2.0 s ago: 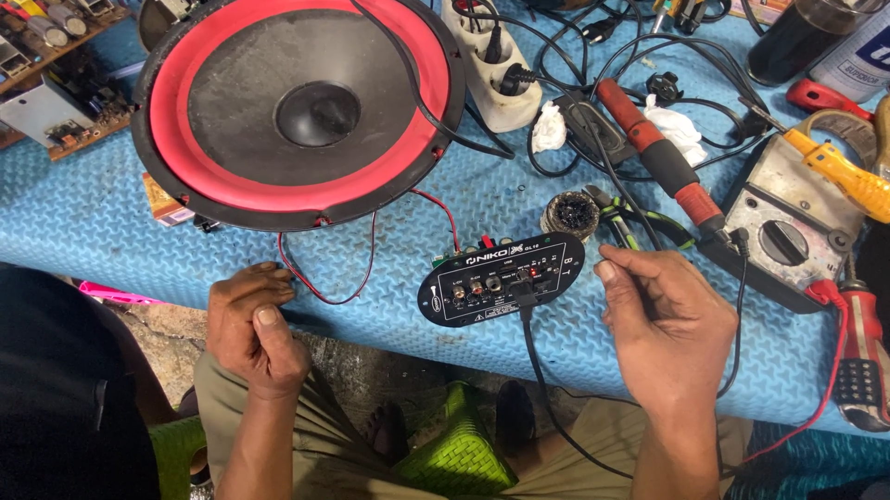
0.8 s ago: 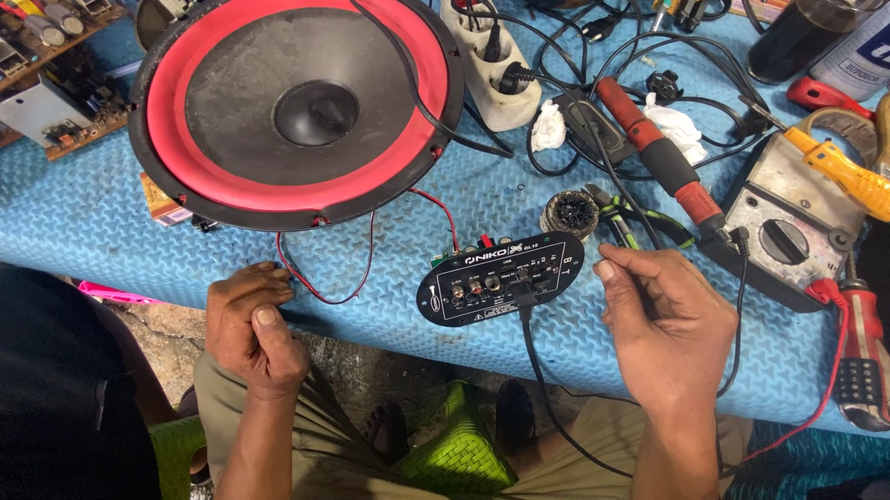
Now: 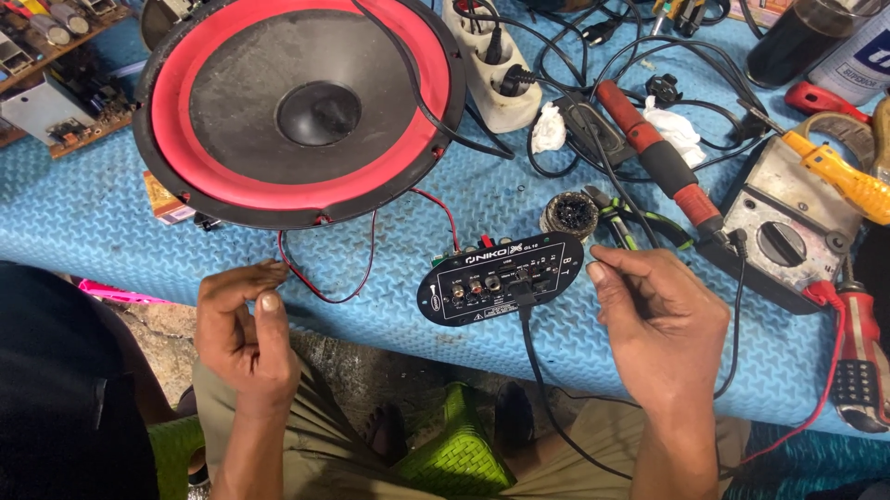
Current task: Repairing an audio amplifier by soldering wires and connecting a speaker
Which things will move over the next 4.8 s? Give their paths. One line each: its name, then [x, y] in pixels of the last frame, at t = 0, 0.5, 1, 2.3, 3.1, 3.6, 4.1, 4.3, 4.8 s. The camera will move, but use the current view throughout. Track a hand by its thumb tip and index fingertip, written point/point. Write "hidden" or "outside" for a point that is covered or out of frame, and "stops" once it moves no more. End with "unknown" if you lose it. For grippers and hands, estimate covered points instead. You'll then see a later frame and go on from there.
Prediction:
left hand: [265, 293]/[267, 291] [419, 357]/[406, 347] [453, 327]/[441, 311] [461, 310]/[448, 304] [461, 313]/[450, 307] [458, 308]/[452, 305] stops

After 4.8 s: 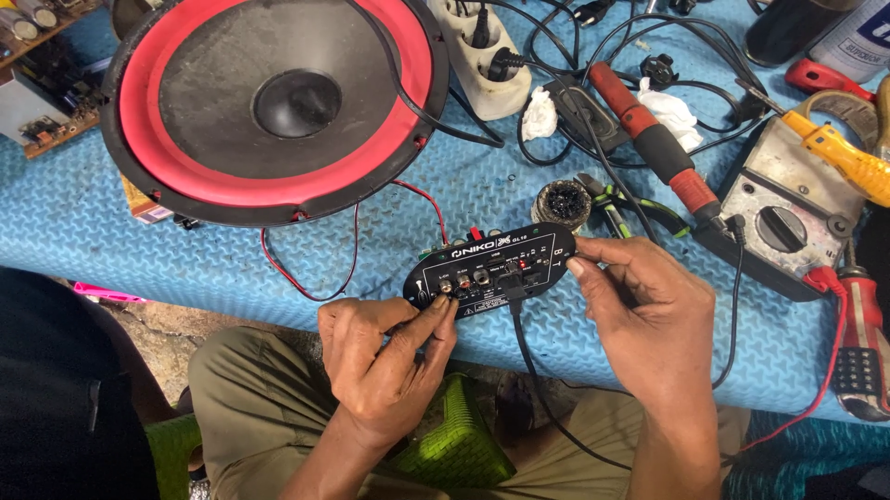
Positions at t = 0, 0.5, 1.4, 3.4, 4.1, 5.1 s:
left hand: [447, 298]/[444, 303] [450, 301]/[436, 304] [451, 304]/[437, 305] [423, 317]/[398, 276] stops

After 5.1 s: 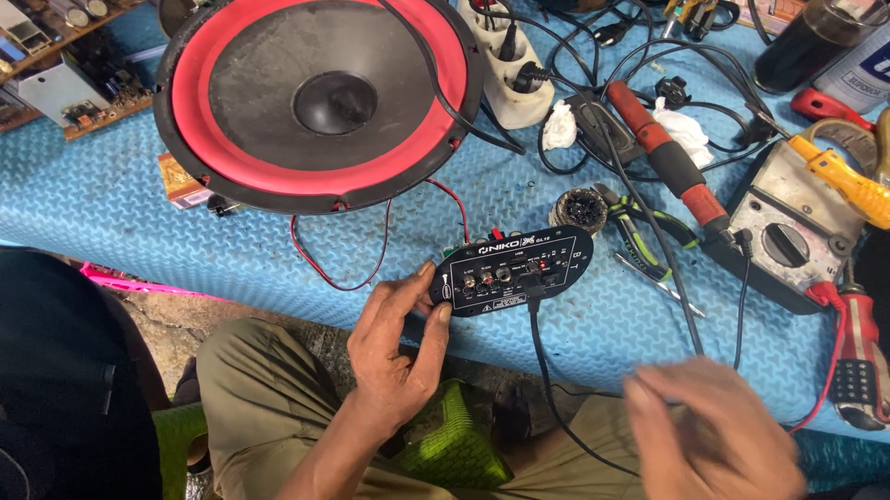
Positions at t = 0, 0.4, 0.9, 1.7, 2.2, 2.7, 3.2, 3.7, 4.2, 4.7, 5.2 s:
right hand: [620, 334]/[625, 337] [585, 319]/[585, 322] [584, 320]/[585, 320] [582, 320]/[583, 320] [583, 321]/[583, 321] [582, 322]/[582, 319] [542, 326]/[554, 321] [501, 299]/[507, 298] stops

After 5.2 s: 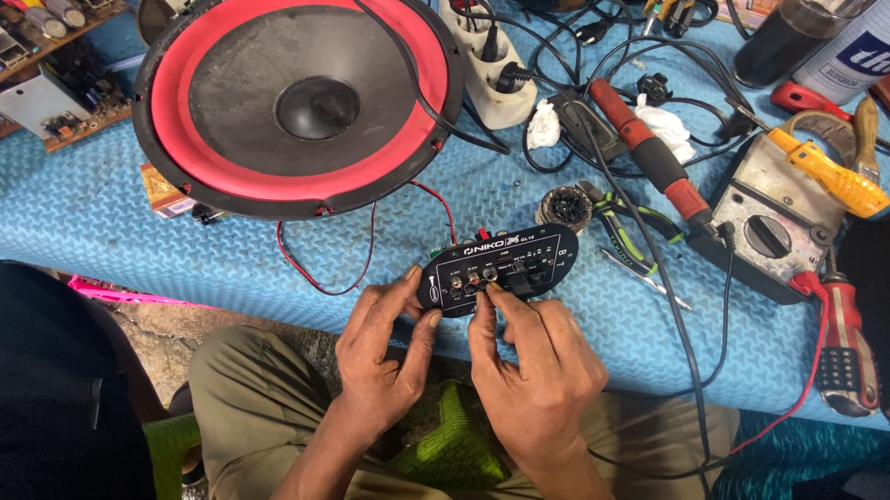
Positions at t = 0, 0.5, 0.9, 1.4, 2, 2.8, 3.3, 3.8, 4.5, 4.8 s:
right hand: [486, 290]/[491, 290] [490, 290]/[494, 297] [503, 307]/[513, 305] [602, 278]/[600, 287] [598, 271]/[595, 288] [595, 265]/[588, 271] [598, 261]/[597, 275] stops

